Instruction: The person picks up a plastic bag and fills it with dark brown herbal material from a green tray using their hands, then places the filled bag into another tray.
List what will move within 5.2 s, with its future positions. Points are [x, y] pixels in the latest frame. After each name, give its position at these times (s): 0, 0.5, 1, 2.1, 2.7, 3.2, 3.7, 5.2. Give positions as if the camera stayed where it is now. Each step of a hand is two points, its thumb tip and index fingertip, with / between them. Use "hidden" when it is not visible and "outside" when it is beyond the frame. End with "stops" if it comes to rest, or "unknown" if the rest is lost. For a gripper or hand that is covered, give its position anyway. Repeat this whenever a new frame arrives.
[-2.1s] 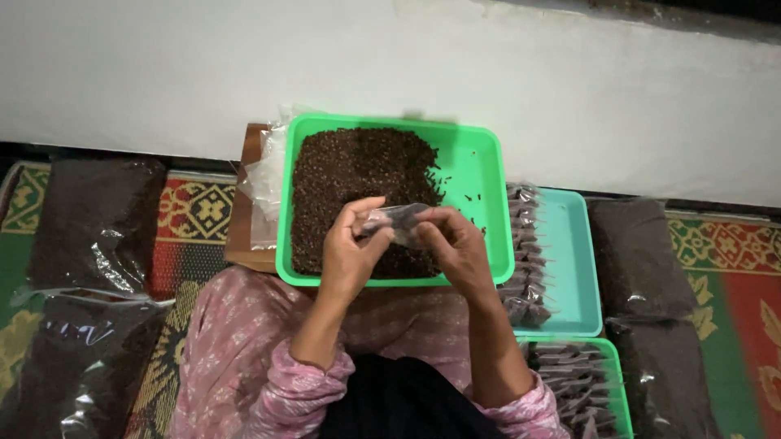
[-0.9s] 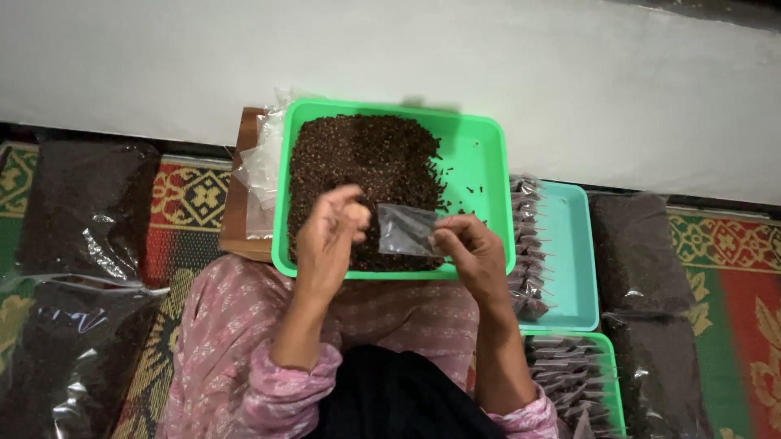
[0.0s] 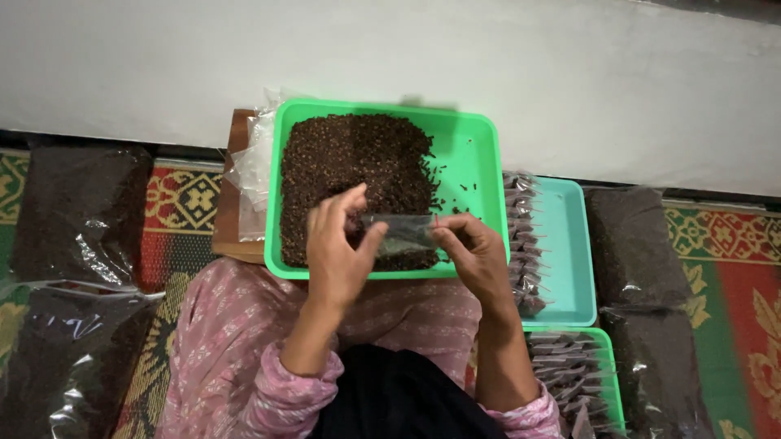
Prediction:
small clear zip bag: [400, 233] [407, 243] [397, 258] [393, 259] [414, 245] [413, 235] [413, 232] [363, 243]
left hand: [385, 223]/[363, 187] [410, 250]/[404, 248] [408, 265]/[398, 260] [416, 272]/[395, 266] [390, 239]/[393, 250] [399, 261]/[402, 258] [415, 258]/[382, 195] [395, 252]/[372, 241]
right hand: [433, 232]/[433, 225] [438, 232]/[438, 220] [413, 245]/[410, 230] [417, 270]/[412, 263] [438, 251]/[444, 249] [442, 251]/[437, 246] [440, 246]/[437, 242] [456, 170]/[454, 141]

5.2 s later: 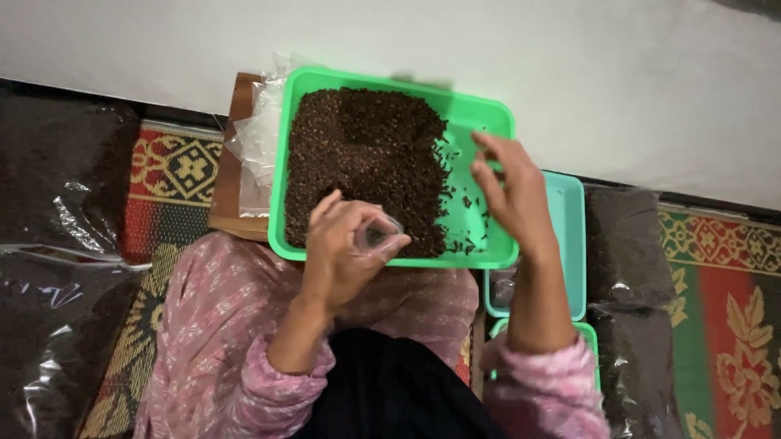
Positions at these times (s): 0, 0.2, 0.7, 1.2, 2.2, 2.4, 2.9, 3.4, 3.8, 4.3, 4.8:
small clear zip bag: [376, 233] [358, 237] [347, 231] [418, 168] [454, 142] [453, 142] [434, 138] [430, 137] [429, 137] [440, 143] [445, 144]
left hand: [408, 244]/[385, 231] [390, 244]/[367, 235] [383, 235]/[356, 224] [457, 186]/[428, 173] [473, 159]/[454, 151] [475, 167]/[454, 149] [460, 156]/[442, 141] [463, 149]/[442, 138] [458, 154]/[438, 140] [464, 162]/[439, 147] [456, 162]/[438, 147]
right hand: [475, 163]/[475, 133] [458, 150]/[458, 127] [426, 150]/[432, 153] [430, 210]/[436, 188] [474, 157]/[474, 133] [474, 155]/[472, 132] [477, 229]/[474, 188] [441, 232]/[442, 189] [425, 206]/[433, 173] [484, 163]/[482, 133] [460, 162]/[447, 128]

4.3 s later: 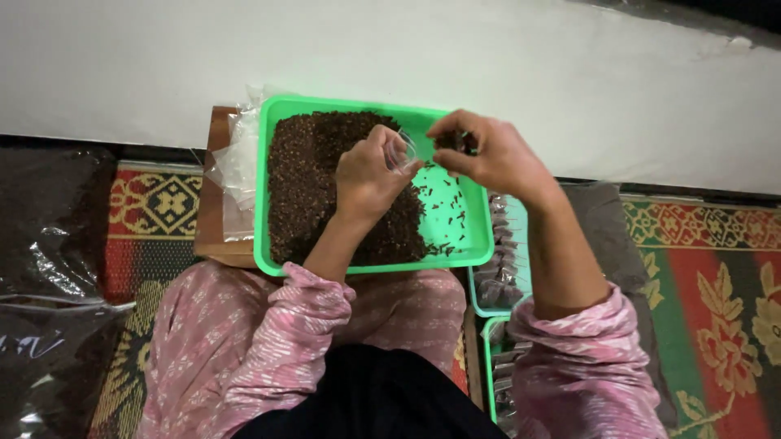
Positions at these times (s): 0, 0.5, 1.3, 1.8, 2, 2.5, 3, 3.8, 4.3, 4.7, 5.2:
small clear zip bag: [399, 151] [403, 152] [377, 138] [385, 144] [391, 148] [401, 147] [393, 146] [384, 143] [388, 148] [406, 154] [383, 144]
left hand: [423, 165]/[399, 154] [415, 166]/[398, 155] [406, 151]/[385, 139] [410, 159]/[389, 147] [411, 164]/[391, 151] [418, 164]/[395, 145] [420, 163]/[400, 146] [413, 156]/[390, 141] [411, 163]/[390, 148] [416, 162]/[404, 153] [409, 161]/[388, 146]
right hand: [438, 162]/[433, 137] [416, 160]/[401, 132] [403, 175]/[401, 162] [394, 197]/[394, 180] [423, 174]/[418, 155] [412, 159]/[405, 139] [458, 238]/[448, 201] [409, 216]/[410, 183] [406, 184]/[406, 166] [425, 159]/[415, 138] [438, 136]/[426, 128]

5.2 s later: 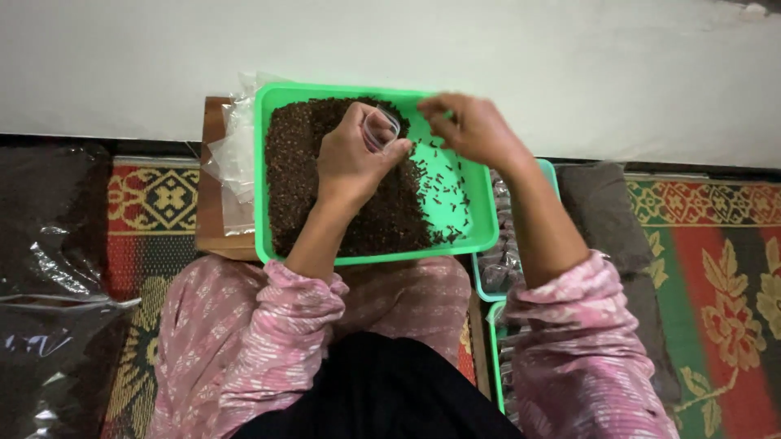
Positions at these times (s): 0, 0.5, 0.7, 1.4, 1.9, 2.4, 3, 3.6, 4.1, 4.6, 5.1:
small clear zip bag: [379, 129] [370, 126] [374, 129] [398, 141] [383, 135] [370, 132] [367, 125] [404, 129] [404, 134] [371, 126] [376, 130]
left hand: [406, 146]/[384, 131] [400, 140]/[378, 126] [401, 142]/[380, 128] [419, 158]/[397, 139] [410, 149]/[388, 132] [398, 139]/[375, 126] [400, 130]/[372, 116] [425, 148]/[408, 126] [423, 149]/[401, 132] [402, 136]/[380, 121] [406, 143]/[382, 128]
right hand: [435, 119]/[422, 112] [394, 162]/[397, 151] [387, 179]/[400, 170] [415, 145]/[411, 128] [454, 169]/[439, 146] [433, 207]/[421, 179] [420, 179]/[402, 160] [465, 116]/[441, 96] [439, 117]/[415, 105] [416, 141]/[415, 136] [393, 191]/[402, 177]

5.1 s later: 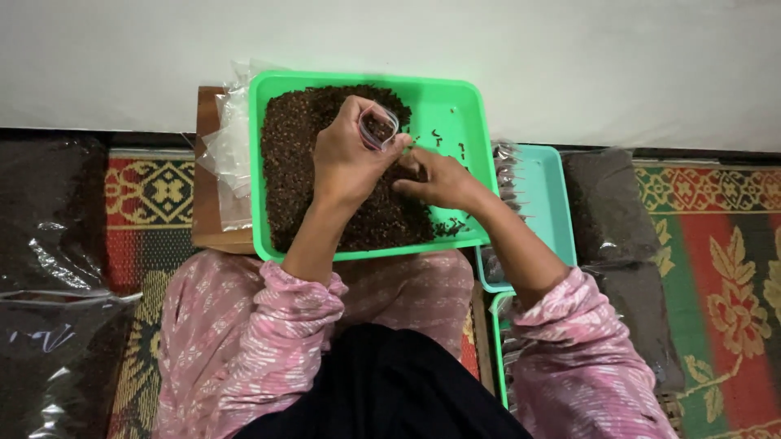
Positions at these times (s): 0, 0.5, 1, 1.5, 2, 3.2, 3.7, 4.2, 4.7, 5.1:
small clear zip bag: [377, 127] [401, 131] [396, 129] [408, 129] [423, 143] [435, 139] [438, 139] [516, 186] [551, 261] [519, 271]
left hand: [410, 140]/[384, 124] [425, 147]/[403, 127] [426, 146]/[399, 128] [439, 176]/[418, 107] [436, 179]/[426, 152] [449, 176]/[457, 119] [460, 166]/[454, 125] [469, 188]/[467, 166] [443, 212]/[453, 207] [441, 211]/[452, 207]
right hand: [396, 188]/[405, 172] [439, 142]/[439, 123] [405, 148]/[413, 141] [447, 124]/[453, 122] [469, 146]/[470, 138] [474, 128]/[473, 127] [463, 148]/[463, 136] [539, 193]/[551, 186] [562, 262]/[564, 256] [526, 272]/[525, 269]

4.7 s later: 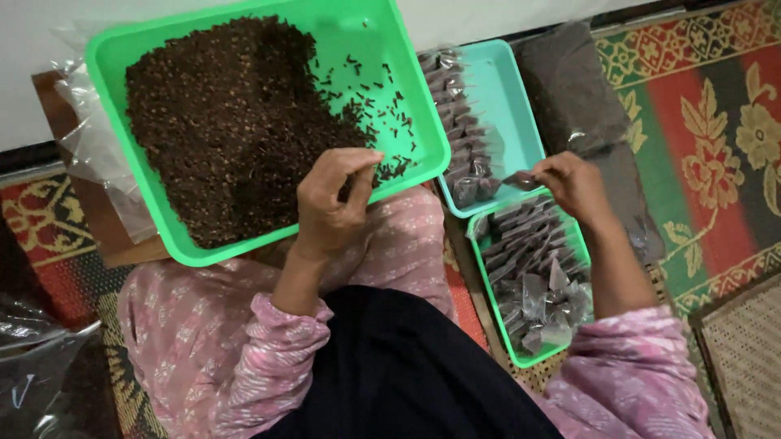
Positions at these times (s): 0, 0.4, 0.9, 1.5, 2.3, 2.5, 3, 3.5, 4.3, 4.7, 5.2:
small clear zip bag: [522, 179] [491, 195] [475, 195] [468, 196] hidden hidden hidden hidden hidden hidden hidden
small clear zip bag: hidden hidden hidden hidden hidden hidden hidden [108, 181] [43, 181] [166, 182] [241, 191]
left hand: [373, 164]/[383, 156] [370, 163]/[382, 156] [370, 169]/[381, 165] [367, 174]/[379, 173] [287, 209]/[291, 205] [107, 239]/[114, 239] [135, 209]/[129, 212] [142, 203]/[133, 214] [77, 222]/[81, 239] [177, 211]/[175, 220] [260, 248]/[186, 170]
right hand: [535, 179]/[536, 171] [498, 195]/[497, 191] [479, 201]/[469, 193] [474, 198]/[467, 193] [447, 159]/[433, 153] [411, 169]/[394, 168] [404, 179]/[391, 170] [406, 180]/[390, 172] [401, 177]/[390, 173] [340, 202]/[332, 181] [295, 185]/[289, 181]

